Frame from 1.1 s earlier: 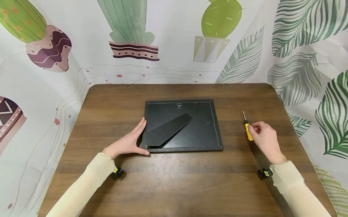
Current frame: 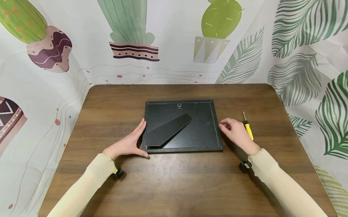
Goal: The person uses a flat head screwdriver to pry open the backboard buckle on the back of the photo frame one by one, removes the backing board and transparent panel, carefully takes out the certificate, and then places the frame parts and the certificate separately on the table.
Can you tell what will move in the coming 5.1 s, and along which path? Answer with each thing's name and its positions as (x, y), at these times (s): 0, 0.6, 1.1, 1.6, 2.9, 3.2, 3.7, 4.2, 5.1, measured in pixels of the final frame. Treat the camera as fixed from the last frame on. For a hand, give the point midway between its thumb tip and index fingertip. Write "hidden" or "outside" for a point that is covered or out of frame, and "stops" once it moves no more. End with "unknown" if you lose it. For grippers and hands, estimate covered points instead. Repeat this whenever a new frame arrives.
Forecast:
black photo frame: (183, 126) (183, 126) (182, 126) (180, 128) (182, 128) (179, 129) (179, 130) stops
black backing board with stand: (182, 125) (182, 125) (182, 126) (180, 128) (182, 127) (179, 129) (179, 130) stops
right hand: (222, 125) (218, 120) (217, 122) (218, 131) (227, 126) (225, 136) (218, 147) (213, 156) (213, 131)

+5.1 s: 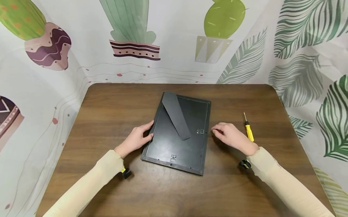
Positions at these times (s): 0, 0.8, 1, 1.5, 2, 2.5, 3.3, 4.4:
left hand: (154, 128) (149, 142) (148, 145) (142, 134) (142, 126) (145, 119) (148, 120) (147, 127)
right hand: (214, 131) (221, 113) (220, 112) (228, 123) (228, 135) (225, 147) (221, 134) (190, 127)

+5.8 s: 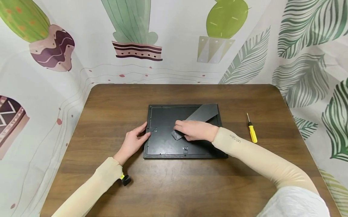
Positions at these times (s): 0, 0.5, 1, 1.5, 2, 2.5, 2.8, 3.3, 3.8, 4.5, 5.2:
right hand: (182, 132) (180, 131) (180, 131) (179, 131) (178, 131) (180, 132) (180, 133) (174, 136) (179, 130) (177, 130) (177, 133)

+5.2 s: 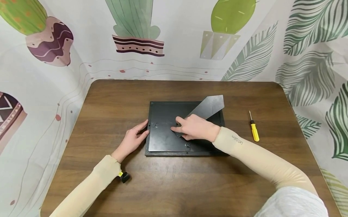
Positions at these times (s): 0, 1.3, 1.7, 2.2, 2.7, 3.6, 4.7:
black backing board with stand: (186, 127) (185, 123) (185, 120) (185, 118) (185, 125) (186, 127) (187, 127)
right hand: (179, 131) (178, 126) (179, 122) (180, 121) (179, 128) (188, 140) (193, 129)

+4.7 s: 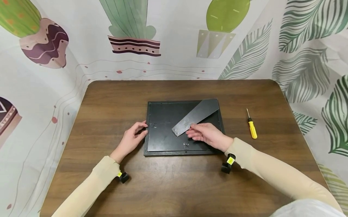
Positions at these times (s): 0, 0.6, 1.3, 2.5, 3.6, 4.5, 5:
right hand: (191, 128) (197, 120) (195, 120) (216, 106) (207, 114) (184, 130) (183, 131)

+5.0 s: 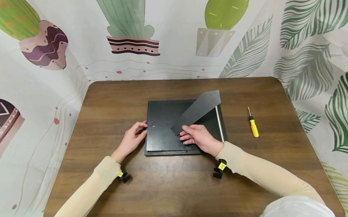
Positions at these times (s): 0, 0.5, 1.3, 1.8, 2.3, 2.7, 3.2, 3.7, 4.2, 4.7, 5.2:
right hand: (183, 130) (182, 128) (184, 128) (185, 130) (189, 135) (213, 137) (226, 141) (223, 143) (222, 137) (220, 129) (222, 128)

